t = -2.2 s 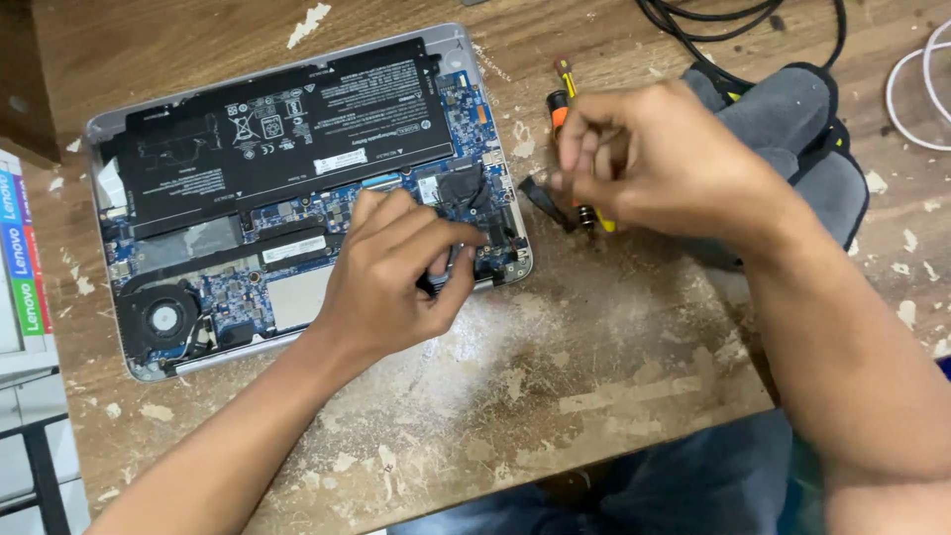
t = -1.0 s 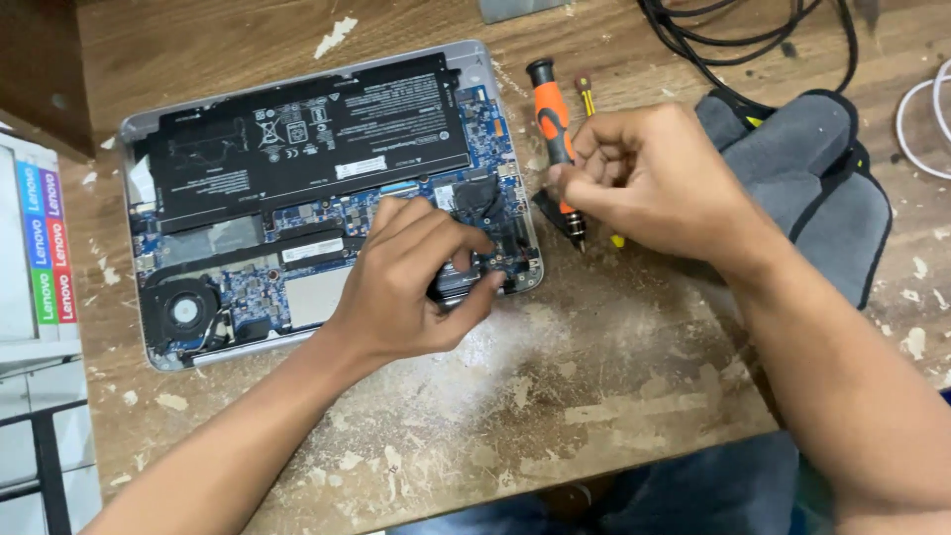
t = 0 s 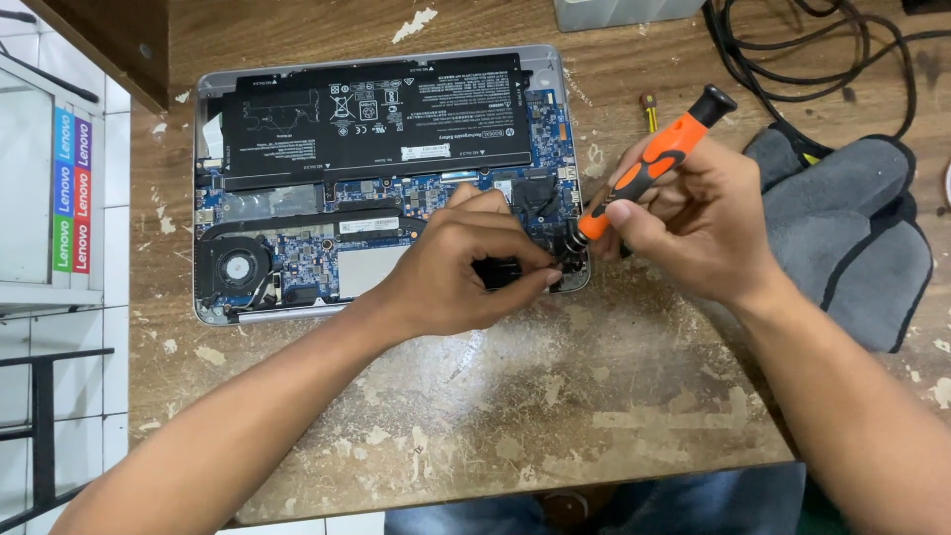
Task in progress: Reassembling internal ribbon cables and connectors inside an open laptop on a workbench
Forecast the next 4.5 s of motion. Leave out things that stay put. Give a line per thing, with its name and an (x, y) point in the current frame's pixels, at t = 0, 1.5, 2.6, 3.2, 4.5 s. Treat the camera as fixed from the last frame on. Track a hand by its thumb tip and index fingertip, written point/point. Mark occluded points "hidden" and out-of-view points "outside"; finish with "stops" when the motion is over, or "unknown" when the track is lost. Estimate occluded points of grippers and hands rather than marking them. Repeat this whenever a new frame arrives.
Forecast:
orange and black screwdriver: (651, 168) (653, 191) (619, 193) (606, 215) (611, 218)
left hand: (559, 279)/(555, 273) (557, 272)/(550, 265) (558, 309)/(561, 258) (556, 306)/(564, 263) (549, 300)/(571, 277)
right hand: (604, 205)/(619, 190) (603, 231)/(605, 209) (596, 235)/(629, 141) (595, 254)/(610, 167) (588, 258)/(619, 165)

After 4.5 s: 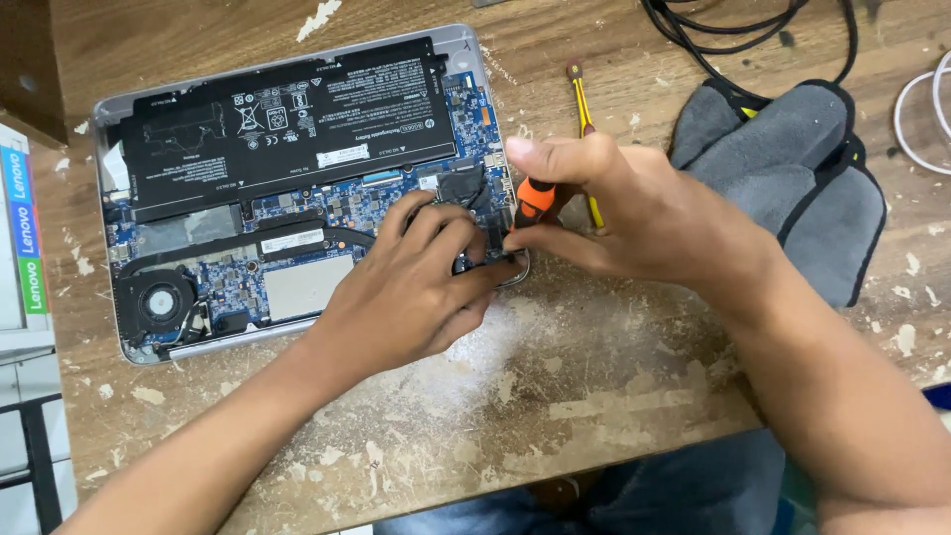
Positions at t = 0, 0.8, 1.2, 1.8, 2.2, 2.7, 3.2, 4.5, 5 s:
orange and black screwdriver: (532, 204) (533, 205) (539, 196) (534, 203) (535, 208) (530, 207) (538, 196) (545, 185) (541, 195)
left hand: (491, 294)/(512, 267) (496, 295)/(514, 267) (500, 298)/(513, 268) (499, 297)/(514, 268) (500, 298)/(513, 267) (499, 301)/(511, 269) (498, 296)/(511, 265) (501, 291)/(489, 252) (508, 295)/(489, 264)
right hand: (522, 247)/(523, 149) (522, 241)/(517, 163) (529, 245)/(530, 151) (527, 251)/(532, 163) (526, 255)/(527, 165) (517, 250)/(514, 167) (521, 240)/(531, 149) (530, 238)/(549, 140) (517, 245)/(543, 145)

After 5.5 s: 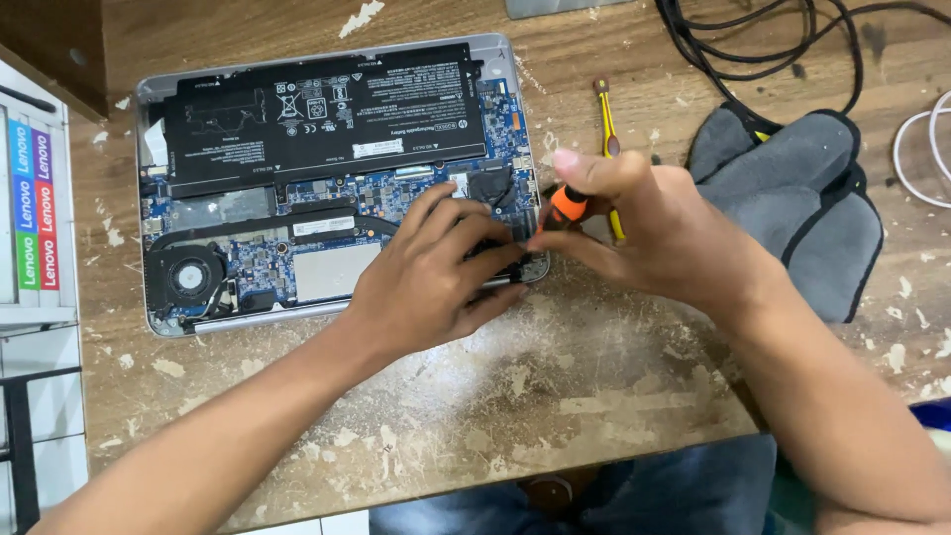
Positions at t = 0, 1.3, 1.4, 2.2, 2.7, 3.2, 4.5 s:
orange and black screwdriver: (565, 207) (576, 189) (575, 188) (568, 176) stops
left hand: (526, 293)/(518, 252) (495, 242)/(511, 217) (495, 242)/(513, 217) (493, 248)/(501, 193) (499, 243)/(496, 224) (493, 248)/(490, 240) (489, 241)/(489, 235)
right hand: (543, 253)/(563, 173) (542, 188)/(544, 163) (541, 201)/(538, 194) (517, 270)/(515, 258) (516, 273)/(518, 270) (519, 271)/(519, 271) (511, 240)/(506, 230)

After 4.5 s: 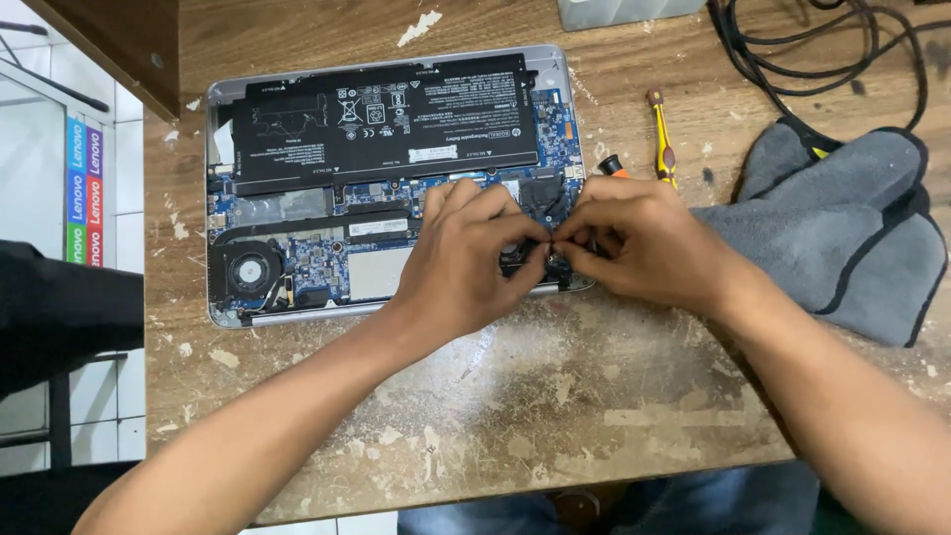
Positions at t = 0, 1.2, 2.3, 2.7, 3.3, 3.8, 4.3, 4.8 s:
left hand: (540, 250)/(540, 243) (536, 250)/(538, 248) (513, 241)/(534, 231) (515, 240)/(532, 236) (516, 243)/(529, 248) (515, 243)/(529, 244) (531, 244)/(551, 237) (520, 246)/(547, 240)
right hand: (561, 249)/(558, 239) (560, 245)/(567, 240) (572, 242)/(565, 253) (571, 241)/(567, 250) (568, 243)/(562, 250) (564, 245)/(566, 250) (635, 208)/(640, 196) (624, 238)/(637, 223)

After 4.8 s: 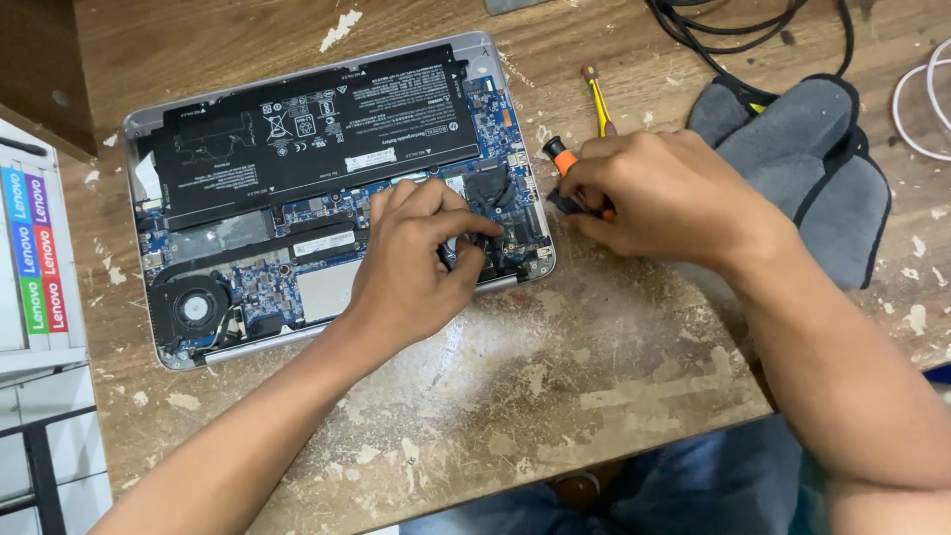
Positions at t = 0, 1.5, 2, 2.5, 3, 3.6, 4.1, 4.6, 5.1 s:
small black tape strip: (569, 204) (523, 235) (515, 220) (511, 213) (509, 209) (513, 206) (513, 206) (517, 199) (518, 211)
left hand: (473, 243)/(500, 233) (454, 246)/(485, 211) stops
right hand: (578, 219)/(590, 203) (513, 246)/(504, 235) (512, 230)/(505, 214) (511, 223)/(504, 212) (508, 219)/(501, 208) (509, 221)/(502, 211) (507, 224)/(502, 212) (510, 211)/(505, 198) (505, 229)/(496, 217)

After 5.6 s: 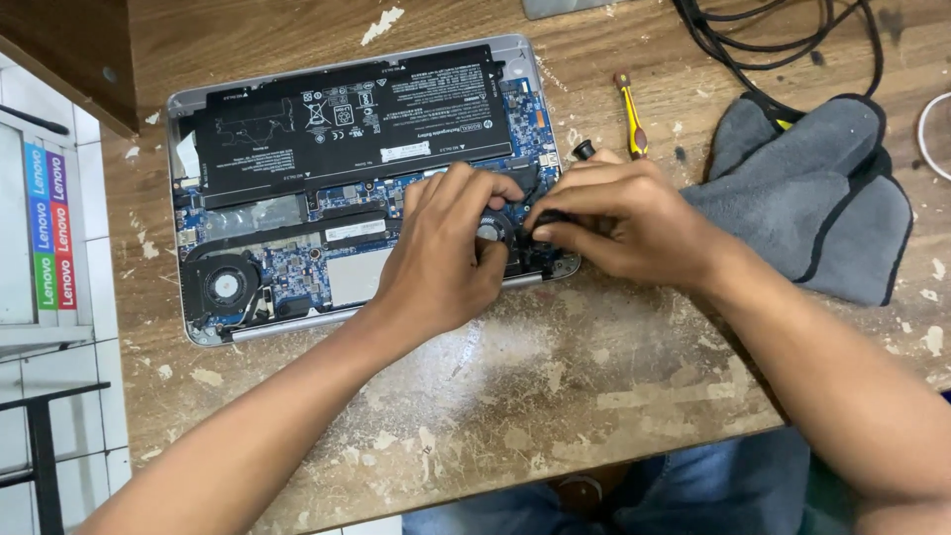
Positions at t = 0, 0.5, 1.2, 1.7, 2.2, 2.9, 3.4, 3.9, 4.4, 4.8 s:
small black tape strip: (550, 218) (556, 207) (548, 213) (549, 222) (551, 228) (536, 224) (538, 240) (550, 209) (560, 206) (559, 202)
left hand: (484, 244)/(518, 204) (483, 245)/(517, 204) (482, 246)/(517, 206) (484, 246)/(518, 205) (481, 245)/(517, 206) (485, 247)/(516, 206) (485, 245)/(518, 206) (484, 244)/(518, 207) (534, 248)/(525, 237) (534, 242)/(523, 237)
right hand: (534, 241)/(525, 226) (542, 231)/(529, 214) (540, 225)/(534, 214) (544, 244)/(532, 228) (544, 245)/(539, 236) (535, 230)/(530, 223) (535, 252)/(527, 242) (539, 208)/(546, 205) (545, 222)/(549, 209) (544, 218)/(547, 206)

